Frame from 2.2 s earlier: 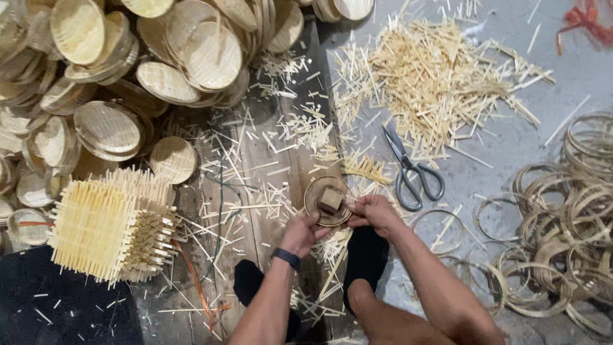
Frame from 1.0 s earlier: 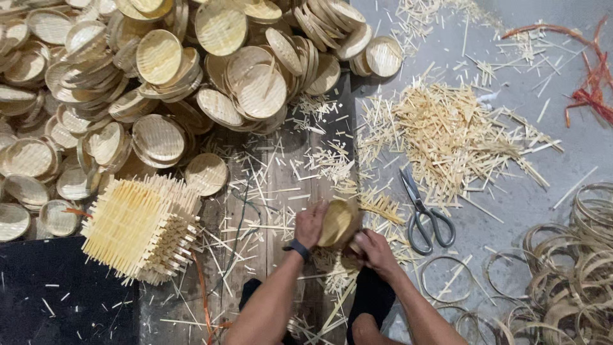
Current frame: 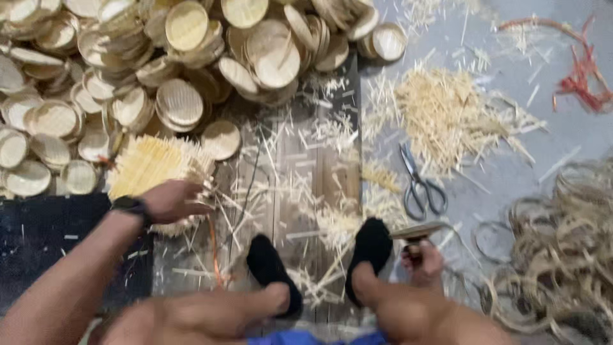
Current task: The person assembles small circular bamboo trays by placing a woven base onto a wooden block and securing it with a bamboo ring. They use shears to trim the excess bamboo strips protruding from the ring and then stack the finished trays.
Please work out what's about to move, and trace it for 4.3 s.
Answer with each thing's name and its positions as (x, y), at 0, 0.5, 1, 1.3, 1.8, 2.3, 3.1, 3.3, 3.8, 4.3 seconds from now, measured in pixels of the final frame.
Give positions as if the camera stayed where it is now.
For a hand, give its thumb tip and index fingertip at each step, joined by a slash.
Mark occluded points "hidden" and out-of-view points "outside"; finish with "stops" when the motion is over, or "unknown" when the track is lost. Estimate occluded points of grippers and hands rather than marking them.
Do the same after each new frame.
round wooden mold with block handle: (417, 237) (445, 266) (481, 304) (508, 331) hidden hidden (395, 241) (335, 221) (318, 217) (320, 214)
left hand: (208, 210)/(201, 190) outside/(167, 339) outside (176, 342)/(173, 330) outside outside/(184, 335) (212, 283)/(213, 276) (219, 247)/(222, 243) (228, 235)/(230, 237) (231, 238)/(232, 234)
right hand: (426, 242)/(411, 241) (484, 309)/(464, 301) (502, 315)/(481, 304) (520, 341)/(497, 325) (511, 325)/(495, 313) (505, 329)/(495, 316) (388, 256)/(389, 242) (339, 239)/(343, 226) (323, 227)/(326, 212) (315, 228)/(326, 215)

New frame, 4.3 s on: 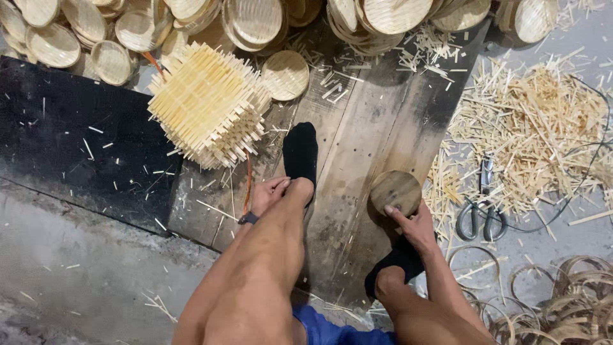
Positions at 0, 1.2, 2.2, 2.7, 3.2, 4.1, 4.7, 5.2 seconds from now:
round wooden mold with block handle: (396, 194) (388, 196) (380, 187) (390, 189) hidden hidden hidden hidden
woven bamboo base: (199, 97) (201, 98) (204, 103) (297, 55) (395, 183) stops
thin bamboo ring: (473, 268) (473, 268) (473, 268) (473, 268) (473, 268) (473, 268) (473, 268) (492, 251)
left hand: (287, 181)/(288, 177) (181, 129)/(177, 130) (167, 122)/(161, 124) (242, 75)/(214, 37) (359, 179)/(358, 168) (340, 159)/(329, 147) (383, 161)/(375, 143) (482, 235)/(496, 222)
right hand: (388, 208)/(399, 197) (385, 207)/(383, 213) (390, 200)/(387, 208) (400, 202)/(399, 206) (405, 195)/(408, 193) (497, 255)/(501, 254) (482, 297)/(479, 290) (513, 274)/(513, 263)

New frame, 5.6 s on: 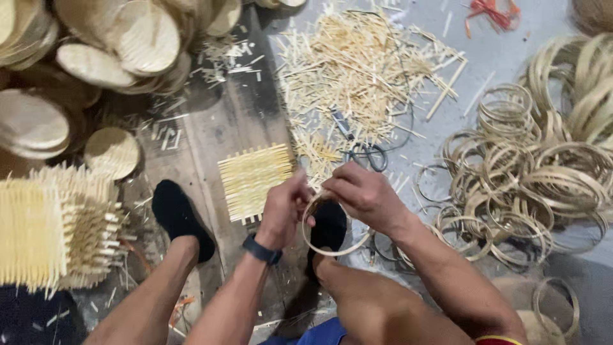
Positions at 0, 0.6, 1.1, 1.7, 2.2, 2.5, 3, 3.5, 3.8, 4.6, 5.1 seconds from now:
thin bamboo ring: (337, 223) (302, 229) (291, 206) (278, 203) (270, 193) (272, 191) (261, 189) (263, 181) (266, 188) stops
left hand: (300, 169)/(311, 192) (263, 169)/(283, 199) (260, 169)/(264, 176) (242, 166)/(243, 177) (232, 164)/(239, 180) (231, 165)/(242, 180) (216, 165)/(223, 179) (222, 173)/(223, 180) (235, 187)/(231, 186) stops
right hand: (327, 195)/(325, 184) (279, 204)/(275, 191) (294, 164)/(300, 186) (274, 162)/(290, 187) (281, 151)/(288, 177) (282, 149)/(286, 173) (282, 157)/(281, 187) (281, 168)/(283, 169) (281, 175)/(287, 170) stops

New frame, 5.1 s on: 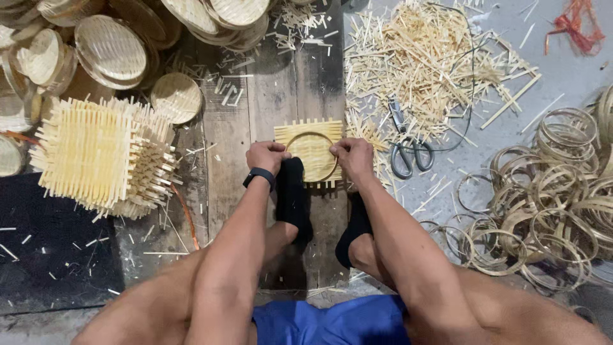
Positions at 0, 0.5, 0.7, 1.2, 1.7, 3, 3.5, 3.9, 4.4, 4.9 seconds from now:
round wooden mold with block handle: hidden hidden hidden hidden hidden (329, 167) (327, 160) (330, 143) (328, 155) (320, 153)
woven bamboo base: (309, 152) (309, 152) (308, 147) (319, 153) (315, 148) (361, 151) (356, 141) (353, 123) (344, 137) (338, 136)
thin bamboo ring: (311, 157) (309, 159) (311, 157) (316, 161) (312, 163) (327, 164) (324, 156) (327, 142) (324, 154) (319, 154)
large metal shears: (404, 138) (404, 138) (404, 138) (404, 138) (404, 138) (419, 145) (451, 123) (404, 159) (372, 157) (372, 149)
left hand: (287, 153)/(281, 149) (286, 149)/(280, 150) (290, 141)/(287, 139) (314, 134)/(315, 134) (310, 135)/(305, 141) (326, 181)/(333, 155) (327, 167)/(322, 146) (325, 163)/(326, 136) (317, 164)/(328, 142) (326, 162)/(329, 141)
right hand: (332, 149)/(337, 146) (332, 151)/(337, 149) (336, 145)/(345, 146) (312, 183)/(309, 190) (326, 145)/(329, 150) (418, 179)/(412, 170) (441, 143)/(445, 150) (389, 186)/(400, 187) (369, 179)/(383, 168) (378, 163)/(384, 157)

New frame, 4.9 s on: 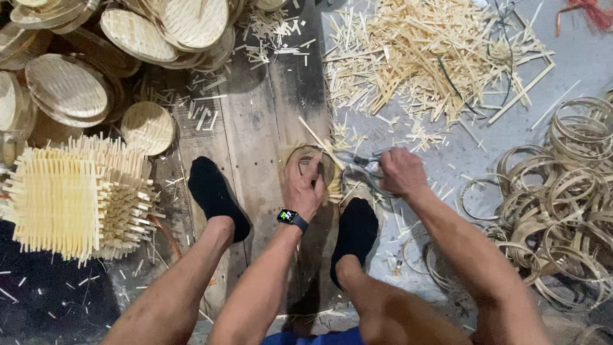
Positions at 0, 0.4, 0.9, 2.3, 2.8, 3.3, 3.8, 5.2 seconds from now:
round wooden mold with block handle: (311, 169) (315, 172) (315, 172) (311, 172) (312, 172) (311, 171) (312, 174) (316, 181)
large metal shears: (365, 164) (353, 160) (349, 159) (358, 160) (361, 162) (360, 157) (357, 161) (353, 162)
left hand: (319, 177)/(319, 155) (315, 178)/(323, 162) (307, 183)/(313, 153) (322, 181)/(317, 155) (324, 181)/(320, 157) (316, 185)/(302, 157) (314, 188)/(307, 159) (307, 192)/(323, 172)
right hand: (381, 168)/(388, 161) (370, 168)/(380, 158) (365, 170)/(377, 158) (381, 170)/(388, 163) (368, 176)/(389, 157) (368, 174)/(387, 157) (364, 181)/(384, 163) (372, 170)/(386, 159)

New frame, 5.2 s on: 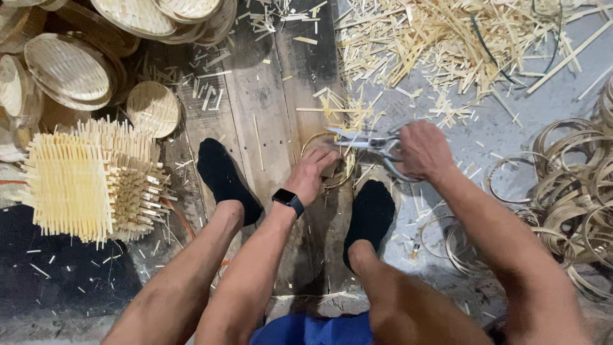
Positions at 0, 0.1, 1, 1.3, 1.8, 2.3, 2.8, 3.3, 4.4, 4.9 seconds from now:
round wooden mold with block handle: (329, 163) (329, 162) (331, 170) (330, 170) (331, 172) (331, 172) (325, 170) (327, 174) (327, 177) (367, 168)
woven bamboo base: (328, 160) (327, 160) (329, 167) (328, 167) (332, 169) (330, 170) (325, 169) (327, 173) (319, 175) (291, 169)
thin bamboo ring: (328, 160) (327, 160) (329, 167) (328, 167) (332, 169) (330, 170) (325, 169) (327, 173) (319, 175) (291, 169)
large metal shears: (371, 144) (363, 140) (420, 113) (419, 120) stops
left hand: (319, 175)/(337, 154) (319, 177)/(338, 157) (320, 185)/(338, 159) (320, 188)/(337, 158) (314, 153)/(311, 143) (312, 158)/(307, 150) (304, 172)/(296, 162) (305, 171)/(298, 162) (301, 175)/(304, 168) (256, 168)/(275, 159)
right hand: (391, 152)/(408, 139) (377, 155)/(399, 139) (419, 143)/(439, 122) (351, 157)/(353, 153) (352, 157)/(354, 157) (350, 154)/(352, 154) (350, 171)/(353, 169) (350, 168)/(353, 173) (320, 179)/(332, 163) (387, 161)/(372, 168)

